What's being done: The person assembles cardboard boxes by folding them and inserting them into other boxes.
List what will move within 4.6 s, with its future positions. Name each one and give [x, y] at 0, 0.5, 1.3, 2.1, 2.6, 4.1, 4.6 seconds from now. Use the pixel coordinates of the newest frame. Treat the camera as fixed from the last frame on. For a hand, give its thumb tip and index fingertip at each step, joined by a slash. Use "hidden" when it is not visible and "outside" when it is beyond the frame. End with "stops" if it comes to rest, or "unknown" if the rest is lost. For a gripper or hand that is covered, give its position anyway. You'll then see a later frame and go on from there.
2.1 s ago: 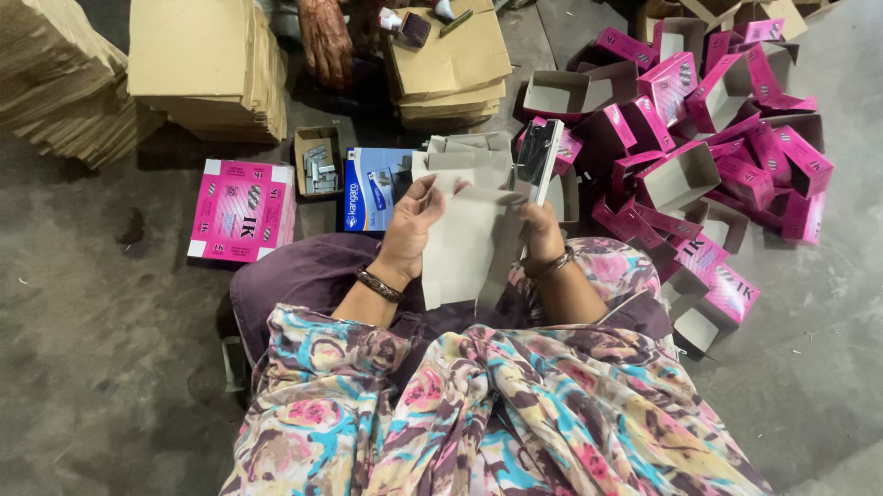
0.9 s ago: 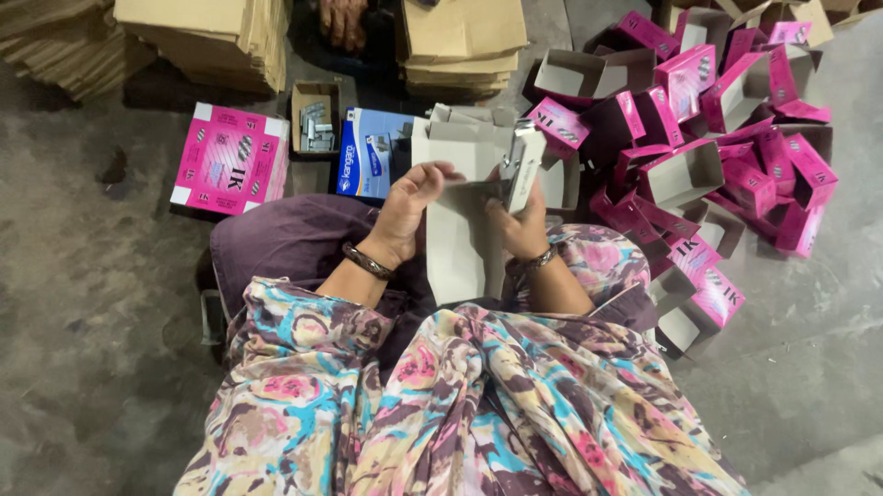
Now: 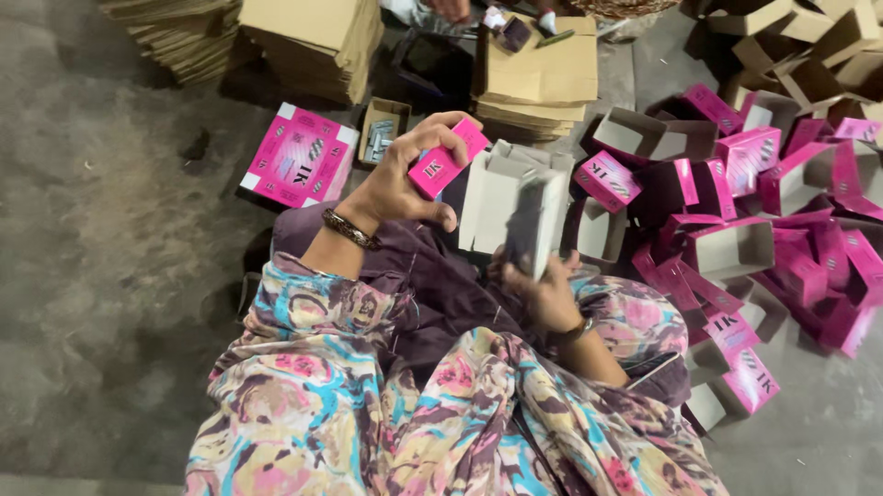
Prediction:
silver and white stapler: [535, 225] [484, 259] [493, 245] [570, 218] [547, 205] [560, 227] [554, 213]
pink IK cardboard box: [447, 157] [464, 198] [450, 200] [480, 209] [484, 264] [490, 271] [459, 182]
left hand: [458, 232]/[462, 162] [454, 267]/[474, 202] [436, 267]/[456, 205] [456, 261]/[467, 146] [465, 285]/[487, 224] [474, 234]/[490, 222] [475, 249]/[468, 161]
right hand: [506, 273]/[503, 255] [482, 308]/[475, 268] [484, 286]/[479, 262] [558, 241]/[543, 228] [525, 257]/[518, 243] [530, 247]/[540, 224] [516, 264]/[525, 235]

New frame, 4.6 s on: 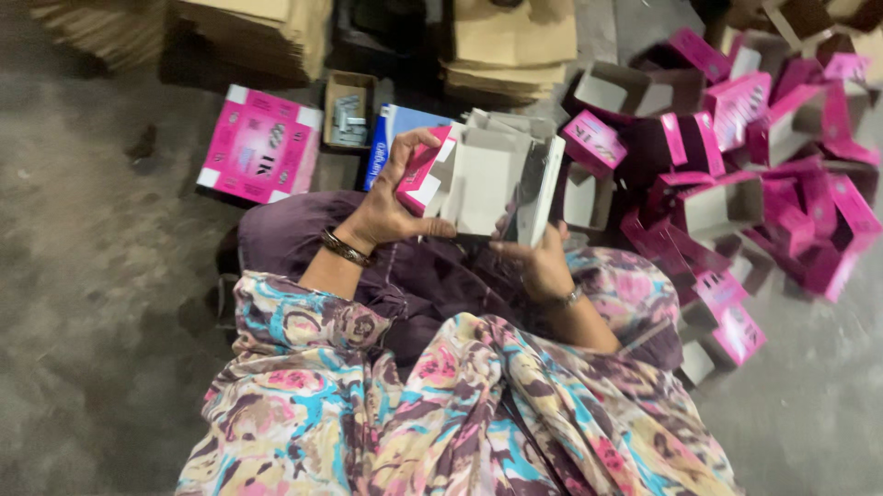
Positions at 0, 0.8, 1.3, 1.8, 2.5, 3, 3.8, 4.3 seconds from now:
silver and white stapler: [534, 192] [453, 252] [478, 223] [481, 218] [540, 162] [523, 165] [585, 165] [579, 177]
pink IK cardboard box: [429, 169] [439, 199] [424, 196] [420, 179] [772, 226] stops
pink IK cardboard box: [486, 183] [486, 183] [486, 183] [486, 183] [500, 186] [492, 181] [504, 203] [503, 233]
left hand: [452, 237]/[439, 144] [437, 268]/[456, 195] [431, 261]/[431, 191] [436, 239]/[431, 134] [484, 170]/[435, 121] [472, 215]/[458, 162] [470, 198]/[469, 159] [467, 181]/[474, 174]
right hand: [498, 247]/[505, 216] [443, 288]/[445, 248] [475, 265]/[468, 239] [470, 262]/[465, 249] [513, 200]/[530, 188] [511, 204]/[521, 190] [550, 185]/[550, 178] [542, 223]/[532, 220]

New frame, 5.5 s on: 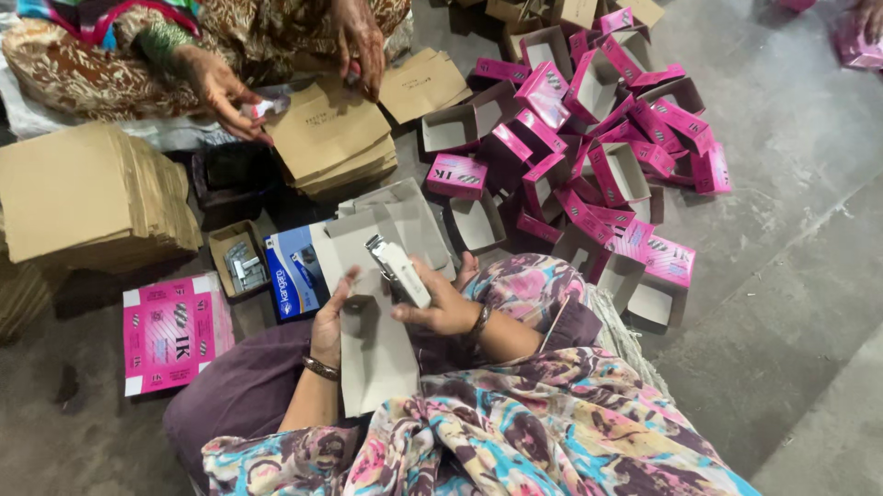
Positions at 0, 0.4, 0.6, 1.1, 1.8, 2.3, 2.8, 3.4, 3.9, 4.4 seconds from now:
silver and white stapler: [399, 271] [398, 274] [416, 243] [395, 302] [377, 325] [384, 304] [391, 288] [457, 280] [409, 290] [340, 287]
pink IK cardboard box: [375, 344] [395, 339] [392, 325] [304, 277] [320, 298] [318, 306] [295, 275] [471, 227] [412, 225] [412, 225]
left hand: [341, 282]/[358, 267] [320, 327]/[387, 278] [342, 322]/[378, 277] [334, 332]/[312, 282] [337, 359]/[323, 296] [339, 361]/[324, 290] [325, 326]/[293, 245] [414, 239]/[430, 211] [371, 230]/[379, 224] [325, 293]/[368, 305]
right hand: [393, 313]/[386, 273] [406, 297]/[401, 254] [416, 270]/[423, 254] [407, 340]/[402, 322] [389, 373]/[381, 353] [396, 343]/[386, 322] [398, 333]/[392, 319] [410, 289]/[412, 282] [411, 339]/[394, 300] [333, 317]/[322, 274]

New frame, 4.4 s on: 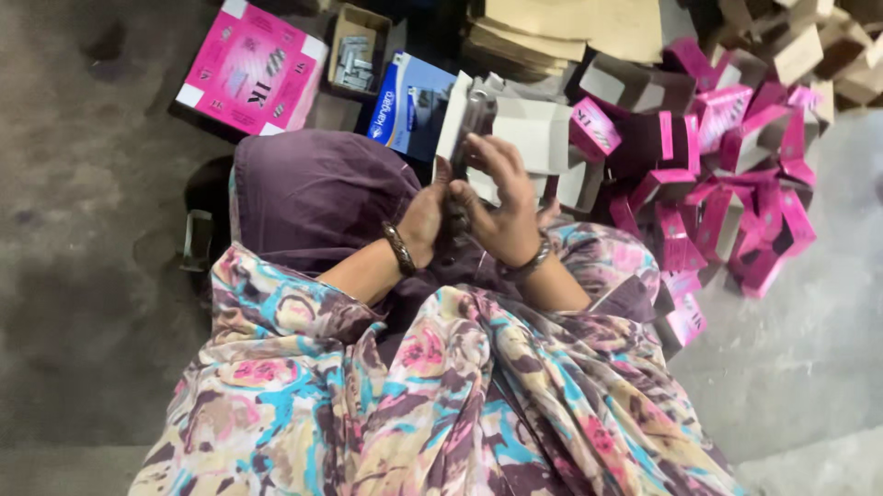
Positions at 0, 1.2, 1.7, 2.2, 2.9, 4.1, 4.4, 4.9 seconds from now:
silver and white stapler: [466, 158] [406, 185] [375, 219] [327, 203] [354, 193] [374, 200] [376, 198] [372, 206]
strip of staples: hidden hidden hidden hidden [397, 98] [379, 190] [374, 193] [371, 194]
left hand: [438, 156]/[468, 193] [381, 233]/[398, 176] [372, 244]/[375, 210] [328, 244]/[324, 224] [352, 218]/[341, 222] [371, 229]/[377, 215] stops
right hand: [452, 182]/[474, 133] [410, 200]/[395, 176] [391, 226]/[358, 201] [392, 89]/[379, 76] [405, 96]/[399, 78] [393, 188]/[387, 180] [388, 191]/[383, 183] [384, 199]/[372, 191]

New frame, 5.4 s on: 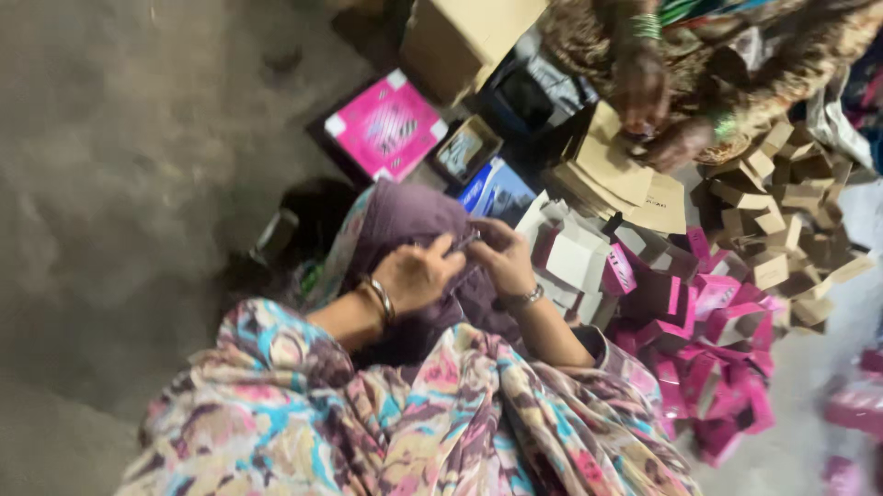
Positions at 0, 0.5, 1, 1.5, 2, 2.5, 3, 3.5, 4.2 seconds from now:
silver and white stapler: [461, 245] [569, 250] [600, 223] [616, 239] [573, 289] [515, 281] [632, 240] [609, 237] [587, 231]
pink IK cardboard box: [574, 256] [574, 256] [574, 256] [574, 256] [574, 256] [574, 256] [574, 256] [535, 233] [511, 299]
left hand: [446, 268]/[453, 262] [533, 281]/[534, 275] [631, 237]/[617, 220] [602, 283]/[618, 225] [529, 312]/[582, 267] [531, 284]/[525, 294] [530, 170]/[542, 192] [516, 243]/[507, 203] [518, 255]/[539, 242]
right hand: [472, 244]/[472, 223] [608, 266]/[624, 239] [584, 281]/[580, 275] [574, 289]/[554, 301] [592, 294]/[550, 312] [535, 297]/[557, 253] [596, 253]/[617, 238] [571, 254]/[583, 252] [561, 259]/[564, 245]

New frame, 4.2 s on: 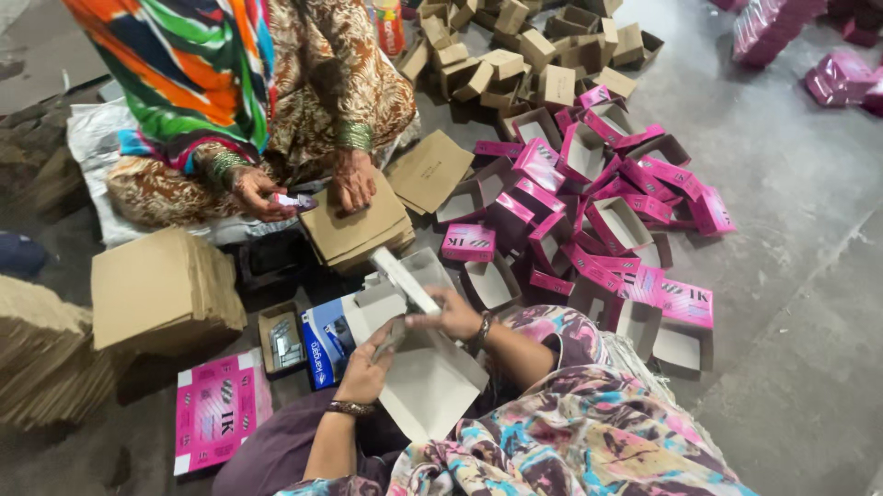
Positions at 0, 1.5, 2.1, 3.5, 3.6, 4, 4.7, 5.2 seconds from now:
silver and white stapler: [406, 281] [410, 307] [389, 353] [452, 290] [466, 277] [430, 299] [426, 305] [406, 335]
pink IK cardboard box: [428, 379] [207, 492] [240, 404] [375, 377] [395, 365] [377, 396] [374, 407] [366, 424]
left hand: [391, 351]/[394, 322] [281, 458]/[277, 382] [319, 442]/[300, 359] [460, 408]/[400, 365] [459, 411]/[407, 362] [361, 352]/[355, 339] [334, 349]/[367, 363] [359, 358]/[372, 346]
right hand: [412, 323]/[407, 305] [419, 354]/[406, 332] [399, 390]/[387, 376] [443, 312]/[431, 315] [447, 315]/[442, 315] [431, 348]/[423, 338] [412, 357]/[410, 323] [407, 374]/[397, 342]

